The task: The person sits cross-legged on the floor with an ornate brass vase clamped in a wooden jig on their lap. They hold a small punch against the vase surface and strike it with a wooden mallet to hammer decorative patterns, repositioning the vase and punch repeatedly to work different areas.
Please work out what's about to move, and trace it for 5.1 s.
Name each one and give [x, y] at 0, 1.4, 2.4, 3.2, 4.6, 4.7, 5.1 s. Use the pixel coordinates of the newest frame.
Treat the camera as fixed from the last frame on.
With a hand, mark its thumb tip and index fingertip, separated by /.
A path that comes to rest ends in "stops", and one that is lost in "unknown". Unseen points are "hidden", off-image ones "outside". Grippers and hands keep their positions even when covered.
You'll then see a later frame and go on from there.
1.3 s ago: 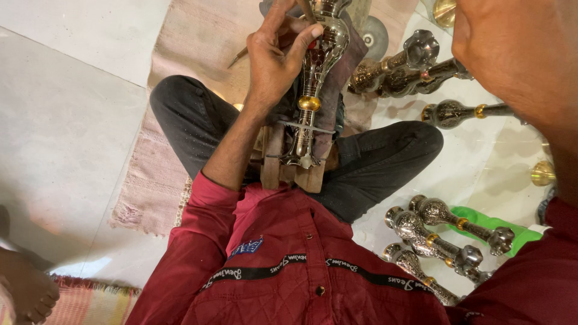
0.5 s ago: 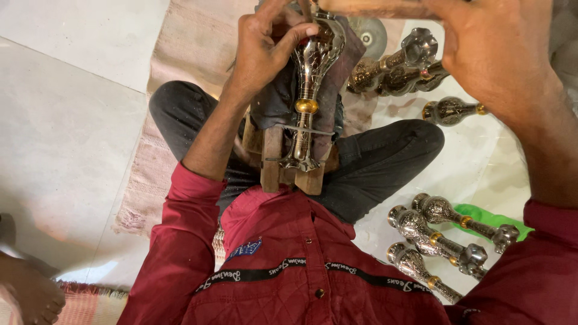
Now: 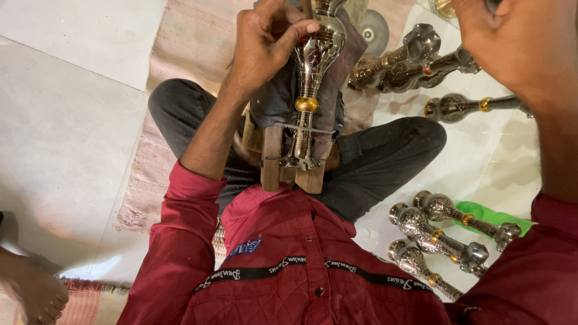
wooden mallet stick: hidden hidden hidden [381, 77] [300, 133] [298, 135] [304, 140]
small engraving punch: [307, 11] [313, 12] [316, 11] [229, 56] [265, 116] [263, 110] [267, 116]
left hand: [314, 21]/[311, 13] [318, 24]/[310, 26] [318, 28]/[314, 25] [241, 49]/[225, 23] [277, 122]/[267, 105] [278, 121]/[268, 101] [280, 126]/[272, 105]
right hand: outside/[475, 22] [452, 7]/[468, 8] [470, 19]/outside [368, 111]/[384, 85] [283, 175]/[298, 144] [285, 175]/[298, 143] [290, 175]/[295, 154]

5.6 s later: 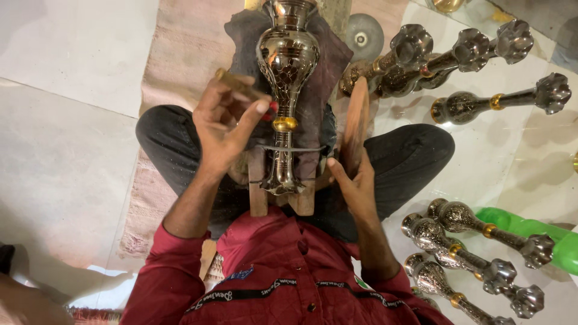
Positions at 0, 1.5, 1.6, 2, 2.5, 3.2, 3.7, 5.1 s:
wooden mallet stick: [355, 128] [334, 13] [319, 12] [240, 6] outside outside [299, 3] hidden
small engraving punch: [246, 90] [269, 50] [265, 49] [256, 47] [263, 45] [267, 45] [255, 50] hidden
left hand: [259, 104]/[249, 92] [275, 58]/[262, 32] [269, 57]/[260, 34] [265, 55]/[254, 42] [269, 55]/[260, 38] [268, 56]/[268, 29] [266, 55]/[256, 35] [264, 65]/[253, 53]
right hand: [331, 162]/[339, 149] [399, 21]/[398, 4] unknown

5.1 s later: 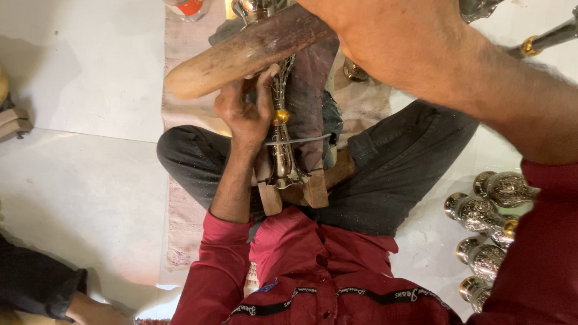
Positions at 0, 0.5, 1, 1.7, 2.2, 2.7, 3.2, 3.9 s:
wooden mallet stick: hidden [266, 60] [265, 53] [279, 49] [282, 26] [291, 24] [332, 15] [316, 10]
left hand: [264, 71]/[251, 61] [262, 79]/[257, 70] [267, 75]/[264, 64] [263, 76]/[267, 65] [278, 69]/[271, 52] [280, 66]/[277, 52] [285, 63]/[285, 27] [291, 62]/[290, 22]

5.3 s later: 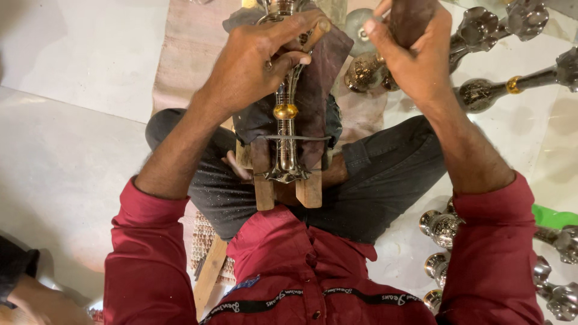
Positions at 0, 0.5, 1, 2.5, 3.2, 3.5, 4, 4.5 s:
wooden mallet stick: [411, 18] [406, 20] [403, 23] [365, 29] [369, 41] [372, 39] [433, 21] [438, 17]
small engraving punch: [313, 38] [319, 35] [322, 37] [330, 50] [312, 37] [315, 36] [322, 35] [325, 38]
left hand: [301, 59]/[314, 14] [305, 59]/[323, 14] [309, 58]/[328, 17] [306, 65]/[331, 40] [309, 59]/[314, 21] [311, 61]/[313, 15] [313, 62]/[318, 14] [319, 58]/[329, 15]
right hand: [369, 31]/[374, 14] [370, 31]/[378, 25] [370, 36]/[381, 24] [388, 46]/[391, 40] [369, 85]/[395, 43] [392, 85]/[401, 34] [397, 47]/outside [417, 53]/[422, 3]

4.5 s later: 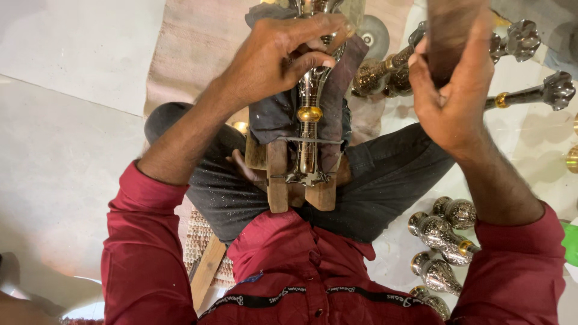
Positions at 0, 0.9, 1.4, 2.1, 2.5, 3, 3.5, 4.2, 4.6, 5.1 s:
wooden mallet stick: [450, 32] [412, 33] [459, 46] [434, 56] [377, 65] [389, 25] [336, 22] [326, 13] [387, 13] [403, 14]
small engraving punch: [338, 41] [346, 43] [352, 45] [354, 46] [311, 16] [298, 30] hidden hidden [306, 23] [312, 21]
left hand: [328, 60]/[345, 18] [332, 62]/[351, 24] [335, 64]/[357, 24] [332, 61]/[357, 26] [311, 36]/[312, 24] [309, 45]/[295, 10] [303, 42]/[288, 21] [305, 43]/[303, 28] [312, 45]/[302, 11] [313, 45]/[307, 6]
right hand: [423, 63]/[440, 16] [424, 64]/[447, 18] [441, 67]/[450, 26] [429, 98]/[474, 59] [390, 117]/[413, 69] [413, 75]/[412, 30] [443, 46]/[391, 16] [434, 44]/[387, 3] [425, 35]/outside [411, 23]/outside

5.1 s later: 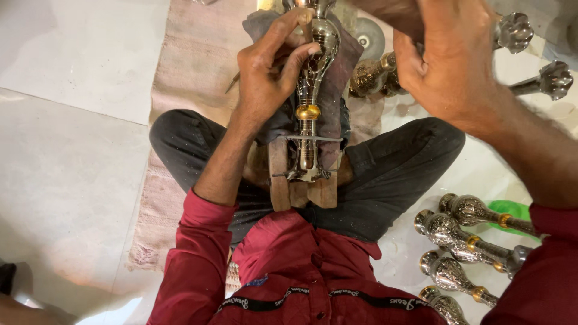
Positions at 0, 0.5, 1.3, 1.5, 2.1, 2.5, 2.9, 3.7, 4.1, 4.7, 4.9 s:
wooden mallet stick: [393, 13] [405, 16] [355, 25] [382, 13] [310, 20] [352, 15] [327, 19] [370, 50] [378, 51] [397, 33] [431, 42]
small engraving punch: [307, 26] [311, 26] [291, 38] [291, 37] [296, 41] [297, 33] [299, 38] [321, 22] [343, 21] [344, 20] [348, 19]
left hand: [310, 50]/[301, 12] [312, 48]/[305, 8] [302, 51]/[285, 23] [300, 50]/[284, 21] [305, 51]/[291, 21] [305, 52]/[293, 19] [306, 51]/[298, 21] [321, 42]/[322, 5] [325, 46]/[330, 25] [328, 41]/outside [329, 44]/outside
right hand: [402, 21]/outside [409, 32]/outside [393, 60]/[372, 7] [413, 36]/[369, 5] [407, 28]/[372, 5] [422, 32]/[371, 2] [419, 36]/[378, 6] [383, 90]/[394, 36] [385, 85]/[396, 38] [407, 67]/[435, 24] [408, 68]/[459, 22]

